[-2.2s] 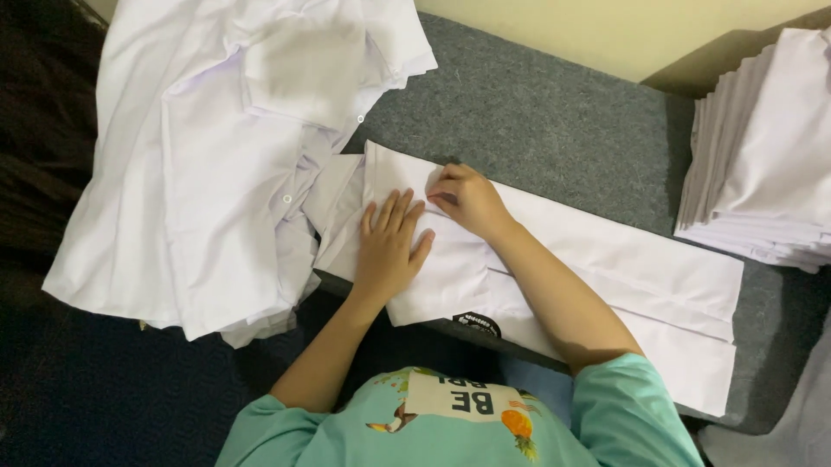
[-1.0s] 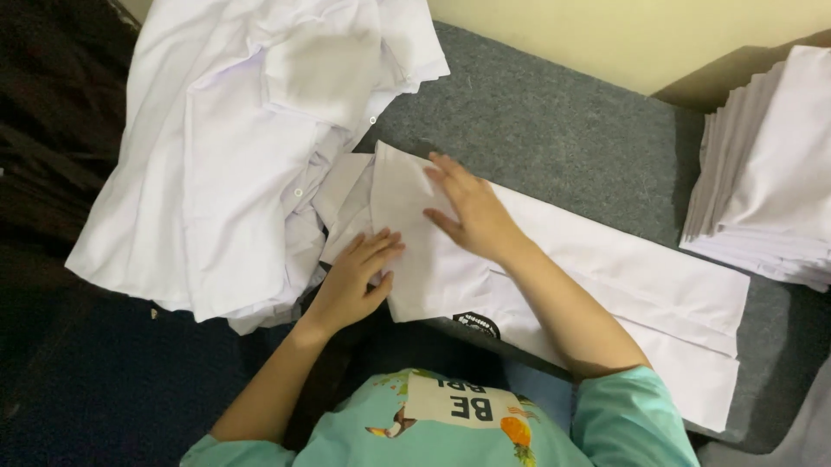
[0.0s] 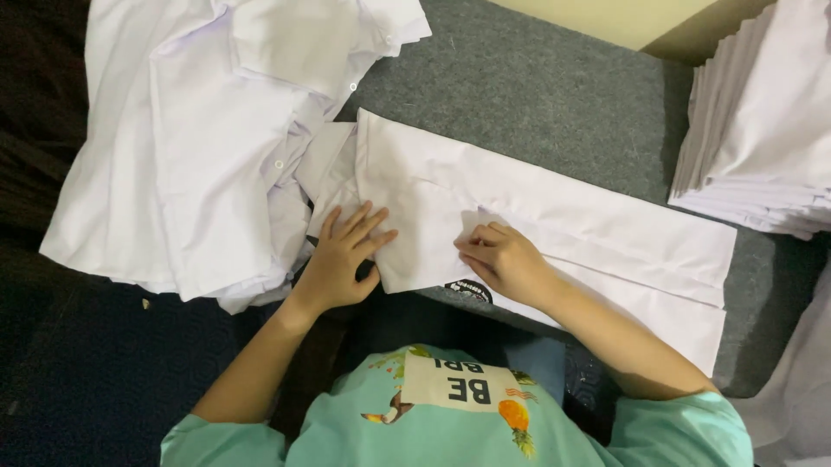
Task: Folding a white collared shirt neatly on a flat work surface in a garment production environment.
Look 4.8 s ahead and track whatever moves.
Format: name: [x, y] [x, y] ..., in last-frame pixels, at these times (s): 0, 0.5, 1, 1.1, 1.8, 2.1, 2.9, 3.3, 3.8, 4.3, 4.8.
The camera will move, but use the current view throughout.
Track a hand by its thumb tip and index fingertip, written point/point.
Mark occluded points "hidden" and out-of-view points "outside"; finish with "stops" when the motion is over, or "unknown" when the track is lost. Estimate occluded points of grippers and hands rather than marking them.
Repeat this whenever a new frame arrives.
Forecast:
left hand: [374, 268]/[397, 234] [381, 283]/[400, 237] [393, 283]/[410, 251] [394, 283]/[409, 250] [401, 283]/[407, 250] [406, 284]/[408, 250] [382, 263]/[396, 247] [384, 225]/[385, 219] [386, 173]/[379, 166] [427, 199]/[434, 179] [420, 201]/[396, 158]
right hand: [462, 259]/[457, 251] [472, 248]/[473, 244] [480, 242]/[470, 237] [474, 266]/[464, 256] [471, 263]/[471, 259] [514, 193]/[504, 194] [474, 269]/[458, 220] [474, 228]/[465, 222] [469, 187]/[475, 166] [442, 209]/[441, 182] [428, 241]/[456, 188]

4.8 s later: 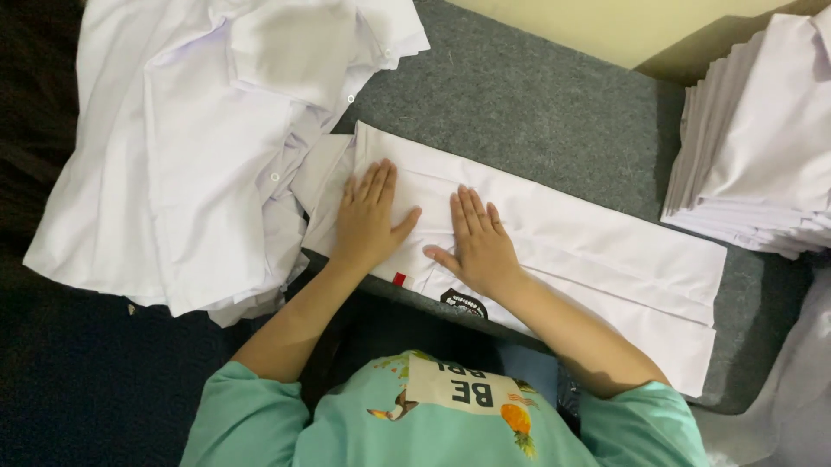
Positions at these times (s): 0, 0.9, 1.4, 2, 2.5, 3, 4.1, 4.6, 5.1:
white collared shirt with black badge and red tag: [510, 253] [503, 250] [501, 248] [500, 253] [496, 241] [503, 249] [530, 204] [523, 199] [501, 232]
left hand: [418, 214]/[394, 170] [407, 179]/[378, 142] [412, 166]/[384, 133] [384, 161]/[384, 147] [313, 261]/[313, 261] [320, 237]/[329, 225] [464, 54]/[447, 42] [493, 271]/[483, 259] [438, 318]/[439, 301]
right hand: [425, 254]/[455, 200] [615, 247]/[639, 229] [581, 237]/[612, 212] [683, 269]/[712, 252] [705, 290]/[719, 283] [691, 277]/[703, 310] [592, 373]/[575, 371] [624, 293]/[627, 284] [562, 353]/[564, 363]

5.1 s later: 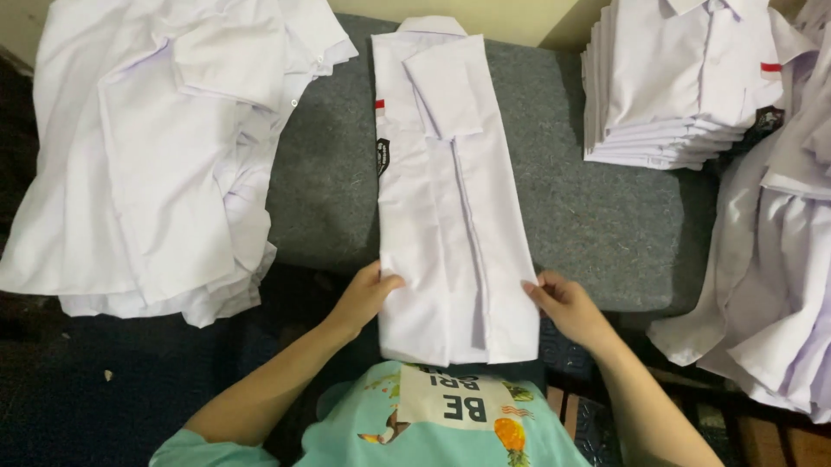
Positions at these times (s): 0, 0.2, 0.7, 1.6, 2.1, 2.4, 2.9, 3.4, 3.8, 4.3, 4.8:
white collared shirt with black badge and red tag: [449, 192] [438, 198] [439, 200] [437, 179] [440, 186] [440, 184] [440, 183] [441, 168] [439, 167] stops
left hand: [407, 278]/[407, 267] [387, 306]/[383, 293] [414, 345]/[405, 321] [384, 140]/[369, 133] [399, 62]/[397, 56] [390, 62]/[389, 58] [393, 61]/[393, 54] [456, 121]/[442, 79] [453, 118]/[443, 76] [415, 234]/[421, 189] [404, 268]/[421, 242]
right hand: [526, 288]/[530, 299] [483, 327]/[487, 320] [470, 348]/[471, 333] [519, 173]/[511, 184] [492, 68]/[490, 60] [499, 70]/[499, 68] [496, 67]/[495, 62] [446, 89]/[449, 70] [446, 89]/[454, 66] [458, 234]/[454, 191] [467, 279]/[447, 243]

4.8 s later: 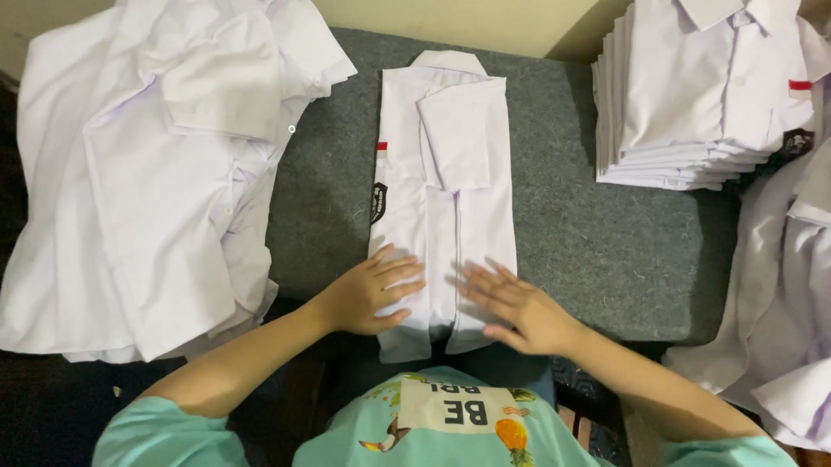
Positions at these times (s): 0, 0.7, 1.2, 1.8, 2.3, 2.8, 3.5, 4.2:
left hand: [409, 315]/[426, 288] [430, 296]/[412, 297] [424, 298]/[418, 300] [488, 253]/[494, 219] [509, 220]/[508, 188] [518, 145]/[502, 116] [518, 127]/[504, 97] [455, 330]/[469, 290]
right hand: [476, 333]/[454, 293] [453, 308]/[473, 315] [449, 309]/[461, 308] [473, 310]/[483, 272] [467, 299]/[479, 254] [469, 304]/[482, 260] [464, 303]/[479, 256] [472, 295]/[477, 255]

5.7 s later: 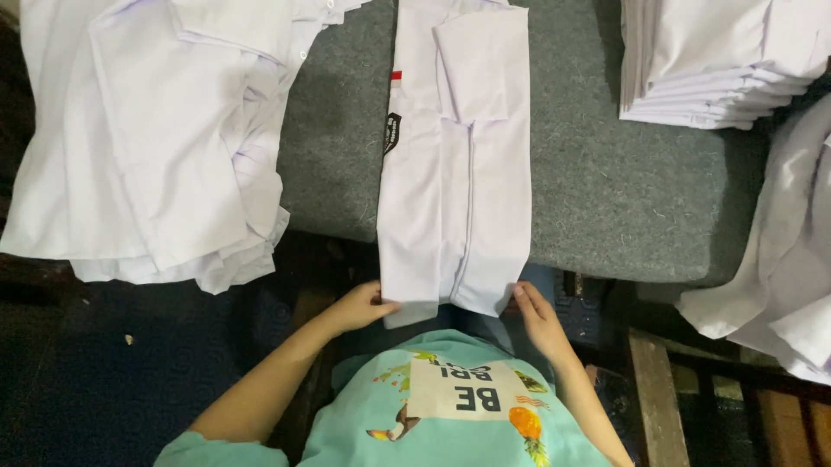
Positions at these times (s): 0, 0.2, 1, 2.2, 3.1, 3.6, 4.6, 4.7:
white collared shirt with black badge and red tag: [456, 143] [455, 148] [458, 144] [456, 156] [462, 118] stops
left hand: [399, 307]/[397, 292] [399, 303]/[391, 281] [377, 272]/[409, 277] [407, 298]/[432, 290] [420, 138]/[421, 156] [414, 197]/[416, 201] [418, 198]/[420, 199] [426, 187]/[422, 181]
right hand: [514, 288]/[505, 285] [498, 301]/[501, 296] [524, 299]/[515, 275] [498, 310]/[470, 284] [514, 166]/[500, 183] [512, 207]/[506, 210] [504, 207]/[492, 202] [499, 199]/[491, 198]

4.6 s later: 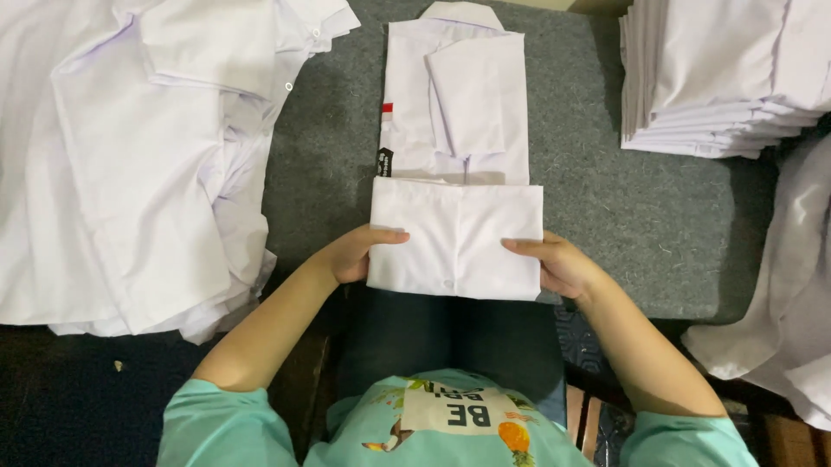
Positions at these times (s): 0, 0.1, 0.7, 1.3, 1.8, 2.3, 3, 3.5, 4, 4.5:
left hand: [413, 237]/[416, 232] [422, 225]/[418, 214] [456, 243]/[458, 201] [448, 239]/[448, 201] [386, 186]/[380, 177] [387, 189]/[381, 180] [457, 263]/[455, 216] [434, 211]/[434, 185] [443, 208]/[438, 189] [443, 206]/[443, 187]
right hand: [505, 242]/[492, 234] [499, 234]/[491, 231] [515, 203]/[526, 179] [529, 202]/[537, 183] [523, 200]/[533, 203] [522, 200]/[528, 200] [443, 254]/[451, 208] [478, 221]/[469, 194] [460, 205]/[458, 193] [462, 198]/[457, 193]

